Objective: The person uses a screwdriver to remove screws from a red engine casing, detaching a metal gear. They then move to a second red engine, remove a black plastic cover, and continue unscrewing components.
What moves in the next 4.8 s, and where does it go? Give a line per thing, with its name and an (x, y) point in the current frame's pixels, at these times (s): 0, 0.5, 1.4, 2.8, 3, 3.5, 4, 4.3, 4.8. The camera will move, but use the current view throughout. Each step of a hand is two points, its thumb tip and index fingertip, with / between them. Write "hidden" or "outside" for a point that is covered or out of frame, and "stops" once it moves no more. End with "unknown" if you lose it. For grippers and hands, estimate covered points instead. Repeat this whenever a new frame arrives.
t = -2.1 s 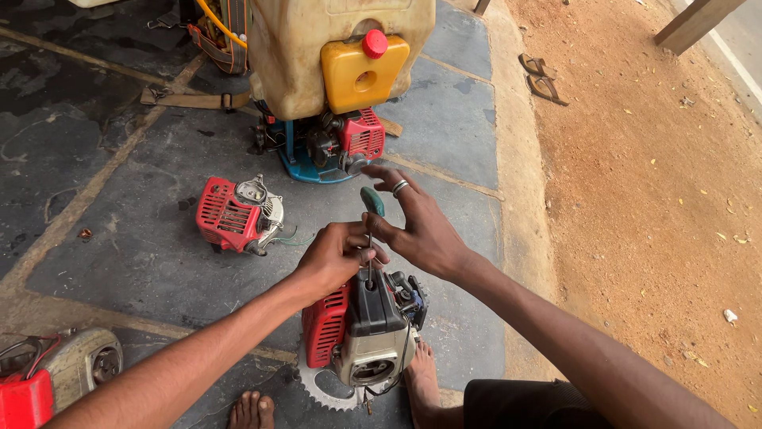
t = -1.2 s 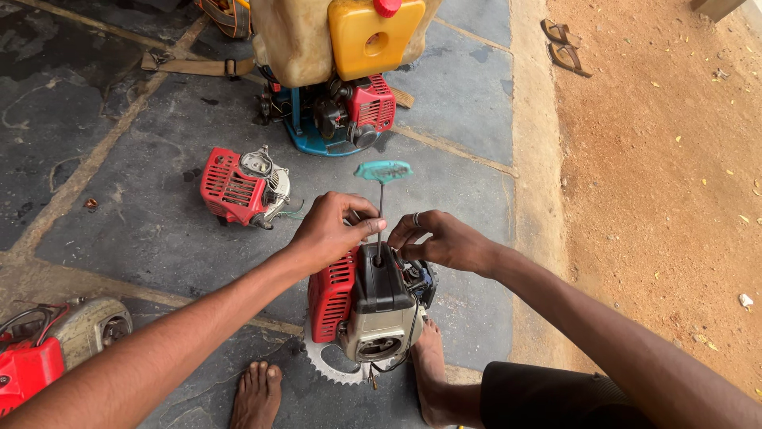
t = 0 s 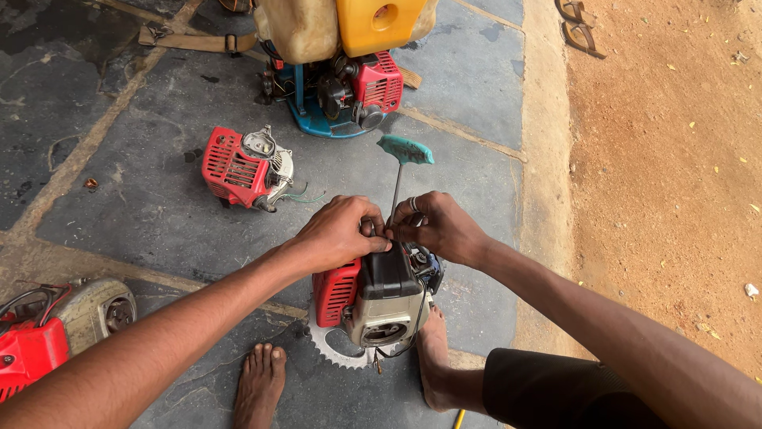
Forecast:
teal T-handle screwdriver: (400, 168) (403, 145) (404, 122) (413, 170) (429, 161) (431, 165) (391, 220) (382, 235) (381, 234)
black plastic cover: (388, 268) (387, 267) (386, 263) (262, 307) (257, 347) (192, 374) (204, 369) stops
left hand: (386, 251)/(374, 238) (390, 237)/(386, 230) (393, 222)/(378, 232) (248, 291)/(282, 309) (260, 347)/(266, 349) (193, 378)/(184, 366) (179, 380)/(187, 370) (174, 383)/(187, 371) (171, 383)/(189, 366)
right hand: (395, 236)/(393, 236) (396, 223)/(396, 225) (410, 195)/(408, 179) (428, 257)/(413, 252) (442, 255)/(426, 251) (457, 235)/(445, 239) (444, 237)/(438, 254) (432, 246)/(432, 261) (422, 244)/(426, 257)

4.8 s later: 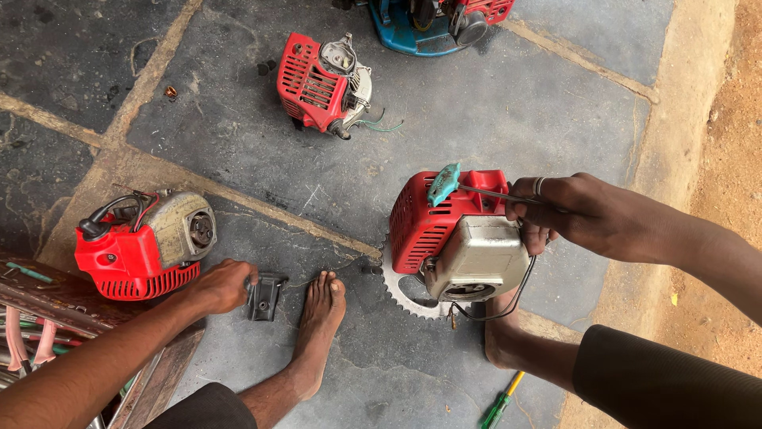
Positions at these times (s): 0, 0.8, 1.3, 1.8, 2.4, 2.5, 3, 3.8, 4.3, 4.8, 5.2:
teal T-handle screwdriver: (458, 187) (451, 195) (509, 115) (548, 201) (566, 181) (570, 176) (564, 131) (522, 122) (530, 129) (489, 145) (475, 134)
red and silver engine with black carburetor: (460, 236) (460, 236) (465, 232) (466, 229) (473, 228) (470, 227) (465, 227) (456, 229) stops
left hand: (236, 296)/(251, 283) (325, 225)/(331, 180) (416, 257)/(440, 167) (404, 247)/(440, 172) (411, 256)/(432, 168) (412, 257)/(431, 169) (458, 272)/(471, 157) (458, 270)/(473, 162) (459, 270)/(473, 162) (462, 269)/(460, 175) (467, 268)/(466, 172)
right hand: (509, 206)/(507, 220) (511, 222)/(520, 230) (523, 196)/(516, 186) (525, 197)/(517, 176) (523, 163)/(511, 173) (516, 169)/(508, 157) (510, 159)/(505, 171) (559, 73)/(536, 162) (554, 91)/(551, 155) (483, 146)/(482, 149) (462, 131)/(475, 95)

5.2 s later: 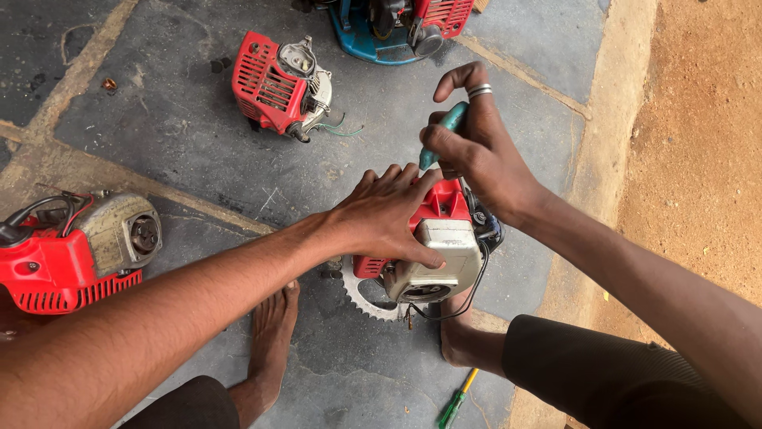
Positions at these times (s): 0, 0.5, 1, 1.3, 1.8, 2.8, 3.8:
teal T-handle screwdriver: (444, 139) (430, 152) (426, 153) (423, 152) (420, 155) (430, 161) hidden
red and silver engine with black carburetor: (426, 240) (426, 241) (426, 241) (424, 240) (425, 240) (427, 245) (411, 244)
left hand: (433, 274)/(430, 177) (434, 273)/(413, 201) (438, 273)/(412, 208) (439, 272)/(421, 200) (443, 272)/(428, 199) (436, 287)/(441, 199) (400, 284)/(427, 176)
right hand: (432, 136)/(444, 101) (419, 150)/(432, 153) (414, 154)/(427, 160) (414, 150)/(426, 160) (411, 156)/(424, 167) (417, 140)/(431, 161) (524, 333)/(529, 334)

